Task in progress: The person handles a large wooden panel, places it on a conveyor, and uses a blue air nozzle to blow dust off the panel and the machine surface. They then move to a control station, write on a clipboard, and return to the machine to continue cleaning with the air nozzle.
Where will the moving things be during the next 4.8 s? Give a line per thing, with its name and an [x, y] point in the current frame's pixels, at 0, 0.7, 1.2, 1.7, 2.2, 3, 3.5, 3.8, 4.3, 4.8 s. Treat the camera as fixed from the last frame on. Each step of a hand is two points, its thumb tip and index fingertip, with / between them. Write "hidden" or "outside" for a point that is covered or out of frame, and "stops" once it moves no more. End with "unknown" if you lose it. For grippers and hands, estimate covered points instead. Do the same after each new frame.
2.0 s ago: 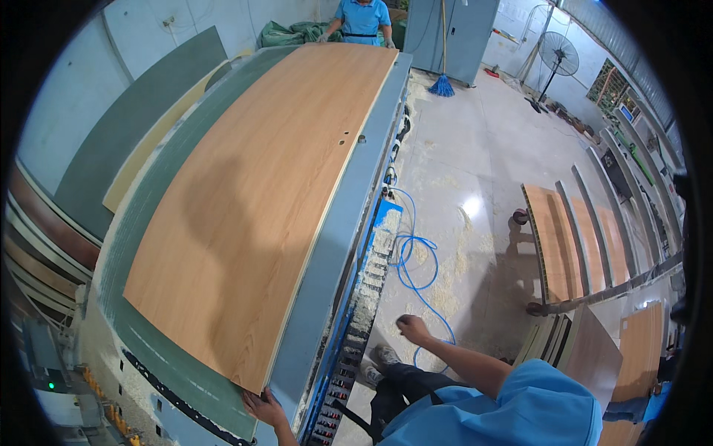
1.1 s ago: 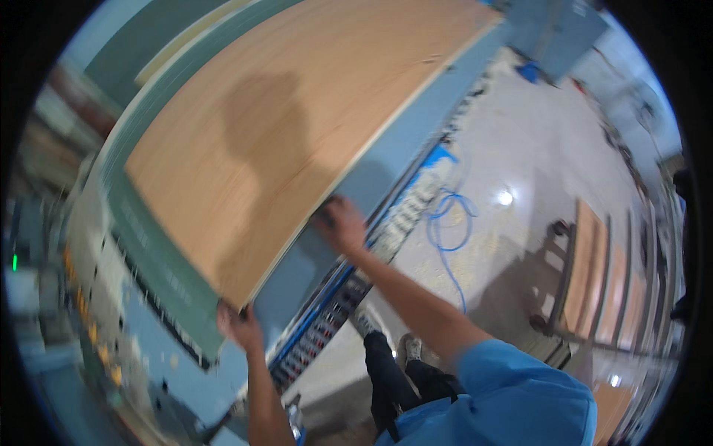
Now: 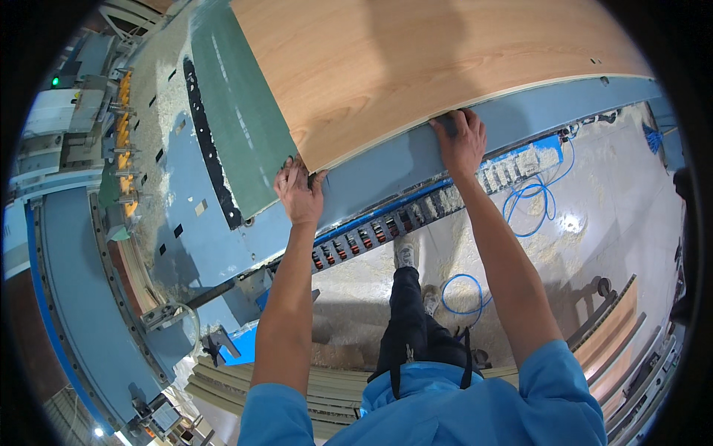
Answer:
large wooden door panel: [418, 50] [402, 80] [400, 88] [389, 95] [389, 94] [386, 94] hidden hidden hidden hidden
left hand: [324, 171]/[307, 160] [322, 170]/[301, 156] [320, 168]/[298, 159] [321, 168]/[301, 156] [321, 172]/[305, 159] [318, 174]/[302, 159] [296, 186]/[281, 183] [312, 192]/[286, 178] [510, 230]/[496, 229] [589, 151]/[581, 151]
right hand: [434, 122]/[450, 111] [430, 120]/[448, 108] [429, 118]/[448, 105] [427, 119]/[449, 107] [428, 120]/[448, 108] [427, 123]/[448, 109] [414, 134]/[430, 117] [474, 289]/[479, 274] [542, 327]/[539, 330] [641, 200]/[636, 198]

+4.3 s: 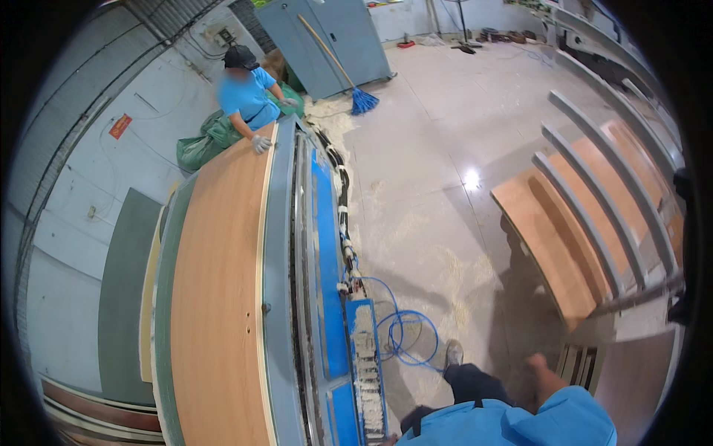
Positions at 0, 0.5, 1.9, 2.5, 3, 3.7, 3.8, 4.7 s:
left hand: [393, 412]/[393, 415] [367, 281]/[367, 288] [408, 60]/[408, 64] [407, 64]/[408, 67] [402, 35]/[403, 38] [441, 43]/[442, 45] stops
right hand: [524, 362]/[527, 362] [421, 214]/[421, 216] [477, 105]/[480, 106] [424, 16]/[425, 16] [382, 2]/outside [378, 5]/[374, 4] stops

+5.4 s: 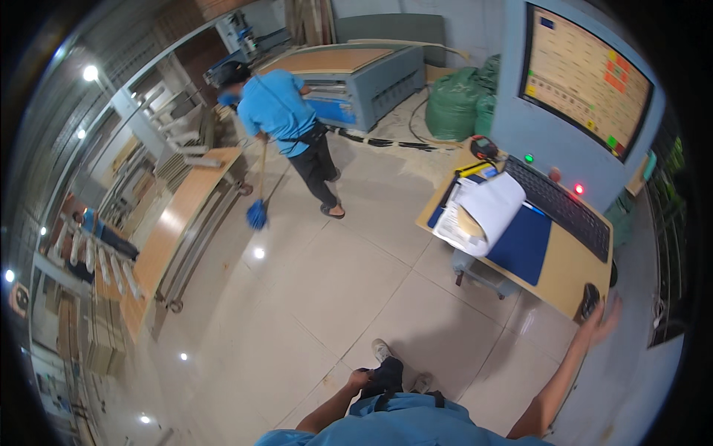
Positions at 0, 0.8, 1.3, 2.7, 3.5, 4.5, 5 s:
wheeled rack cart with wooden panel: [173, 229] [173, 229] [173, 229] [173, 229] [111, 297] [103, 289] [100, 282]
left hand: [373, 370]/[373, 373] [320, 345]/[324, 346] [261, 349]/[267, 351] [153, 377]/[159, 379] [120, 391]/[123, 392] [113, 372]/[118, 374] [118, 370]/[122, 373]
right hand: [604, 301]/[617, 295] [336, 288]/[336, 283] [347, 296]/[354, 298] [121, 281]/[126, 279] [106, 282]/[111, 275] [102, 288]/[105, 282] [99, 290]/[101, 284]

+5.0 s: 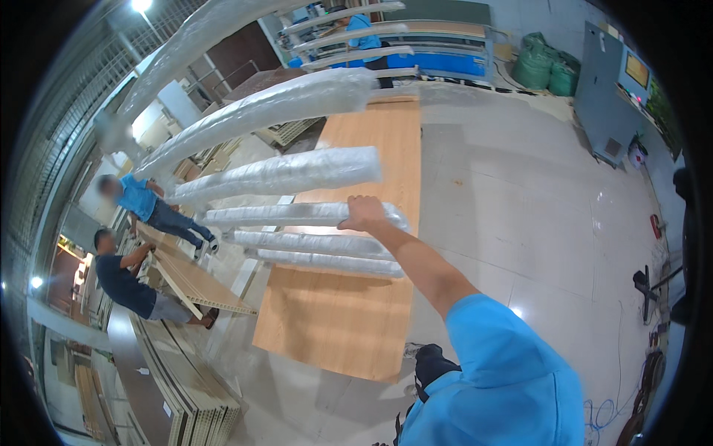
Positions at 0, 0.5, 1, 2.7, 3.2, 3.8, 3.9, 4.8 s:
wheeled rack cart with wooden panel: [356, 201] [373, 194] [326, 190] stops
left hand: [374, 425]/[378, 424] [382, 429]/[386, 428] [426, 372]/[431, 376] [540, 178]/[537, 183] [534, 148]/[534, 152] [547, 137]/[544, 142] [550, 133]/[548, 138] [565, 131]/[561, 138]
right hand: [342, 228]/[354, 208] [340, 225]/[346, 205] [546, 350]/[547, 349] [598, 197]/[596, 197] [592, 181]/[590, 183] [584, 181]/[584, 180] [587, 168]/[587, 168] [604, 171]/[602, 172]

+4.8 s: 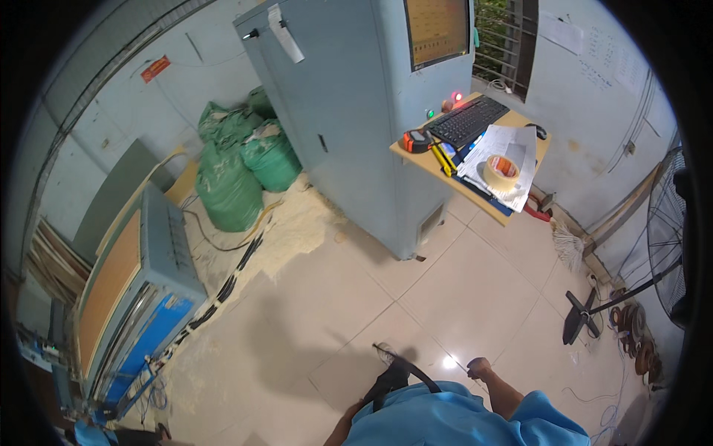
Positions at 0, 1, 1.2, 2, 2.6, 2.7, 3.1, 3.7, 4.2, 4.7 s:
blue and white pen: hidden hidden hidden [487, 129] [487, 129] [485, 132] [480, 129] [472, 125] [511, 123] [509, 136]
left hand: [364, 395]/[366, 402] [403, 328]/[400, 332] [405, 332]/[403, 336] [424, 264]/[423, 263] [495, 173]/[486, 150] [514, 166]/[502, 144] [534, 166]/[519, 154] [534, 174]/[521, 158] stops
right hand: [469, 366]/[466, 368] [479, 323]/[482, 320] [477, 298]/[476, 299] [556, 198]/[551, 199] [491, 131]/[486, 129] [483, 121]/[477, 120] [467, 144]/[463, 144] [474, 130]/[468, 128] [498, 116]/[499, 134] [501, 147]/[500, 145]

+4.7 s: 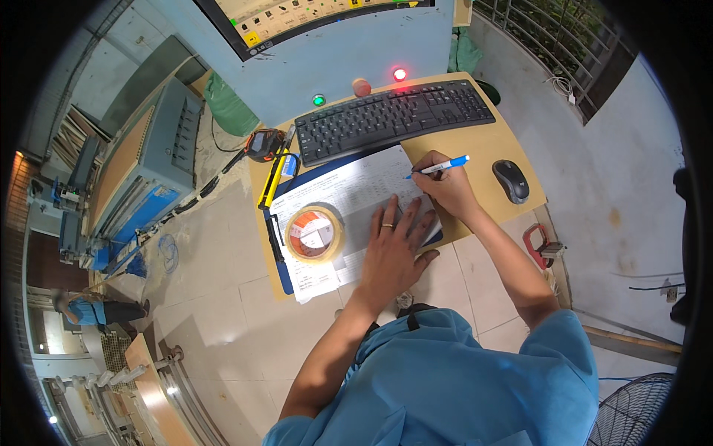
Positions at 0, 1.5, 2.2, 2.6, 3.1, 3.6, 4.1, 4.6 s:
blue and white pen: [439, 167] [402, 164] [310, 177] stops
yellow utility knife: [273, 178] [273, 178] [273, 178] [276, 174] [251, 192] [244, 270] [396, 205] [397, 192]
left hand: [435, 252]/[431, 215] [437, 252]/[433, 214] [427, 265]/[422, 234] [275, 195]/[260, 189] [238, 219]/[227, 208] [263, 293]/[275, 279] [378, 219]/[394, 243] [382, 204]/[375, 204]
right hand: [415, 178]/[417, 173] [387, 170]/[389, 163] [371, 202]/[369, 188] [405, 222]/[402, 203] [404, 221]/[402, 203] [406, 216]/[404, 203] [430, 235]/[429, 222] [433, 242]/[430, 225]

